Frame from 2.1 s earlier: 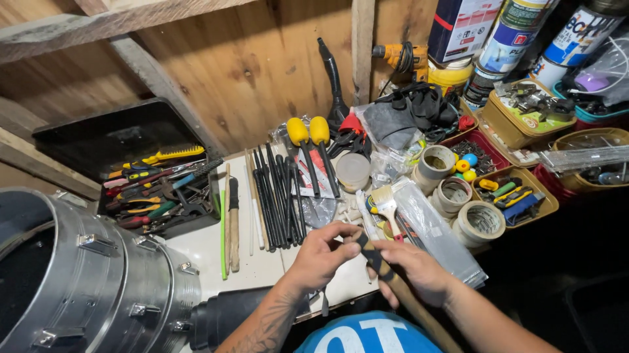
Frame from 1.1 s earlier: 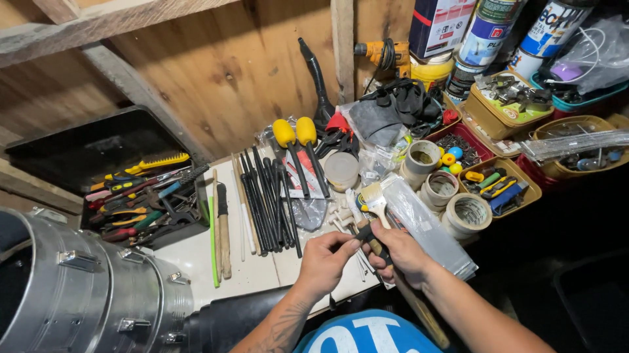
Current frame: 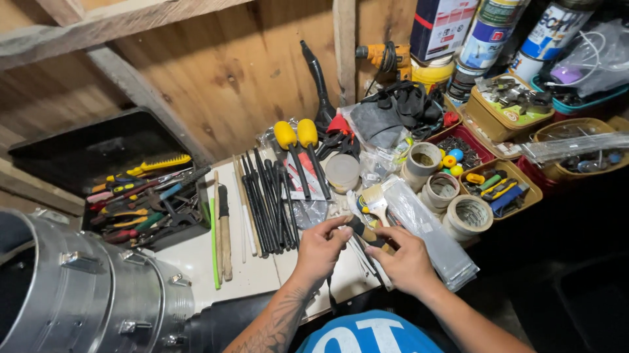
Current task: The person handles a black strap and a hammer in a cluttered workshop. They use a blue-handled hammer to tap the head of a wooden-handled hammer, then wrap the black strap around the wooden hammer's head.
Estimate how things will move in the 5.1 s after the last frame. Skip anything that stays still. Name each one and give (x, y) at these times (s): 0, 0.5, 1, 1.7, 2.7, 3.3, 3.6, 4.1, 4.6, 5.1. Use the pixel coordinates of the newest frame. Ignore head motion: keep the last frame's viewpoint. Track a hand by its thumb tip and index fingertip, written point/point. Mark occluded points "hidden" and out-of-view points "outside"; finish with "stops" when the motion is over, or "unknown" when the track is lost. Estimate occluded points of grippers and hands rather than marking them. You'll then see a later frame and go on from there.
wooden stick handle: (390, 252) (389, 277) (376, 264) (397, 273) (395, 287) (390, 256) (397, 251) (393, 265) (393, 287) (393, 218)
black rubber strap: (348, 227) (339, 236) (341, 238) (349, 234) (354, 237) (357, 230) (355, 233) (350, 240) (348, 238) (356, 214)
left hand: (349, 229)/(349, 221) (339, 245)/(337, 246) (345, 238)/(346, 228) (341, 246)/(339, 249) (356, 245)/(362, 242) (354, 234)/(354, 241) (344, 239)/(345, 249) (344, 249)/(345, 254) (353, 244)/(359, 234) (345, 226)/(350, 229)
right hand: (369, 247)/(374, 229) (362, 252)/(361, 244) (351, 259)/(355, 242) (374, 235)/(370, 228) (364, 260)/(371, 248) (368, 248)/(376, 232) (376, 248)/(382, 236) (371, 248)/(375, 236) (371, 247)/(359, 265) (375, 212)/(378, 201)

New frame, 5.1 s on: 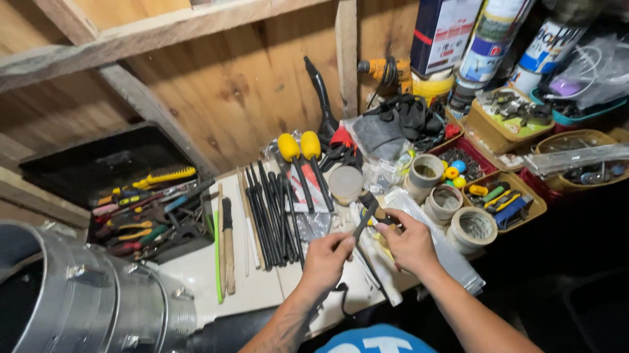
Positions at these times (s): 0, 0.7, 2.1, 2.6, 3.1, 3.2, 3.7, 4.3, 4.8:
wooden stick handle: (398, 230) (393, 262) (398, 297) (387, 261) (403, 239) (404, 238) (399, 244) (401, 278) (400, 300)
black rubber strap: (361, 227) (349, 232) (356, 248) (354, 243) (368, 238) (370, 243) (362, 248) (357, 241) (359, 260)
left hand: (351, 239)/(355, 242) (337, 243)/(336, 246) (357, 258)/(360, 253) (359, 246)/(362, 237) (360, 252)/(364, 257) (365, 266)/(366, 266) (359, 268)/(359, 271) (345, 251)/(345, 254) (362, 272)/(373, 250)
right hand: (380, 225)/(383, 213) (373, 232)/(368, 229) (376, 254)/(372, 269) (368, 263)/(374, 249) (385, 237)/(393, 224) (384, 238)/(390, 226) (380, 243)/(383, 232) (380, 249)/(379, 248) (382, 266)/(370, 287)

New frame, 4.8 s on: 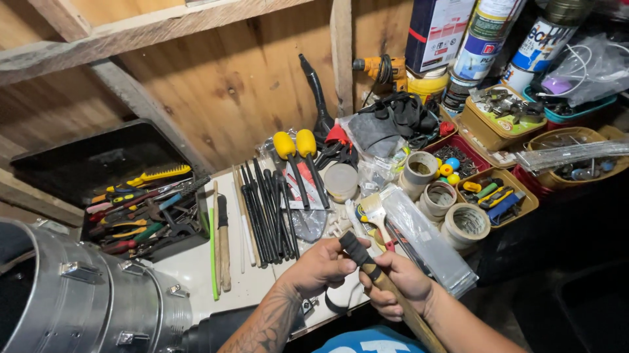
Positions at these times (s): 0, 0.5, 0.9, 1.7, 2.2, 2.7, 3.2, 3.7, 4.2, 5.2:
wooden stick handle: (393, 293) (385, 237) (387, 220) (380, 261) (374, 229) (384, 218) (379, 226) (375, 262) (376, 261) (382, 219)
black rubber strap: (352, 253) (349, 220) (354, 216) (342, 223) (337, 211) (352, 221) (346, 228) (343, 227) (347, 225) (354, 215)
left hand: (355, 265)/(366, 243) (356, 222)/(355, 219) (347, 236)/(350, 242) (345, 234)/(355, 215) (346, 214)/(339, 220) (347, 248)/(350, 246) (336, 249)/(339, 251) (344, 242)/(350, 227) (344, 239)/(351, 229) (345, 236)/(347, 239)
right hand: (375, 259)/(364, 280) (366, 234)/(370, 216) (367, 217)/(372, 207) (361, 227)/(351, 248) (356, 228)/(359, 211) (366, 218)/(369, 203) (366, 226)/(368, 216) (365, 235)/(362, 247) (367, 232)/(357, 249) (368, 222)/(375, 206)

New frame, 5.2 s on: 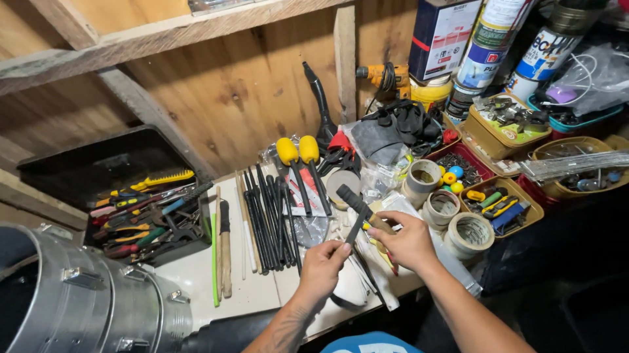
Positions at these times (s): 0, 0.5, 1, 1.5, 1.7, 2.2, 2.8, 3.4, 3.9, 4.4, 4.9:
wooden stick handle: (385, 228) (375, 265) (375, 244) (382, 230) (377, 232) (380, 263) (385, 265) (396, 236) (393, 239) (394, 282) (394, 263)
black rubber strap: (357, 225) (344, 230) (345, 228) (358, 229) (354, 230) (354, 236) (366, 238) (375, 232) (372, 237) (367, 246) (367, 243)
left hand: (348, 245)/(350, 248) (349, 245)/(350, 232) (353, 234)/(351, 238) (348, 256)/(353, 263) (343, 258)/(346, 263) (348, 250)/(350, 248) (372, 256)/(375, 247) (362, 252)/(364, 254) (350, 269)/(352, 275) (352, 258)/(351, 261) (355, 241)/(356, 249)
right hand: (372, 232)/(379, 215) (365, 240)/(358, 256) (363, 252)/(365, 230) (373, 232)/(377, 219) (369, 232)/(368, 228) (373, 240)/(365, 256) (383, 248)/(378, 263) (386, 244)/(392, 226) (382, 244)/(386, 238) (384, 253)/(374, 273) (386, 266)/(390, 251)

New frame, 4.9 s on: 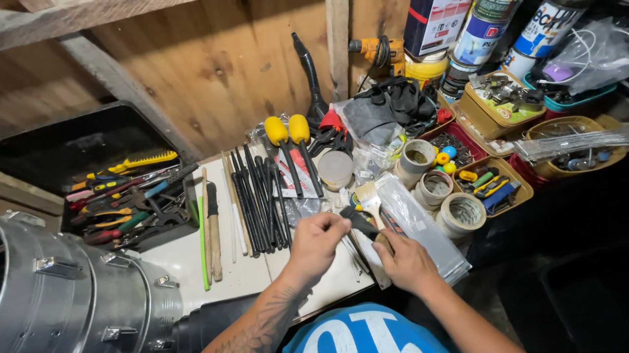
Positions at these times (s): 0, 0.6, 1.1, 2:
wooden stick handle: (385, 242) (392, 264) (395, 286) (396, 231)
black rubber strap: (360, 223) (363, 229) (359, 244) (357, 222)
left hand: (348, 221)/(348, 229) (341, 248)/(339, 253) (360, 253)/(366, 243) (339, 239)/(347, 244)
right hand: (378, 245)/(382, 230) (380, 243)/(377, 242) (382, 258)/(369, 275) (377, 234)/(378, 226)

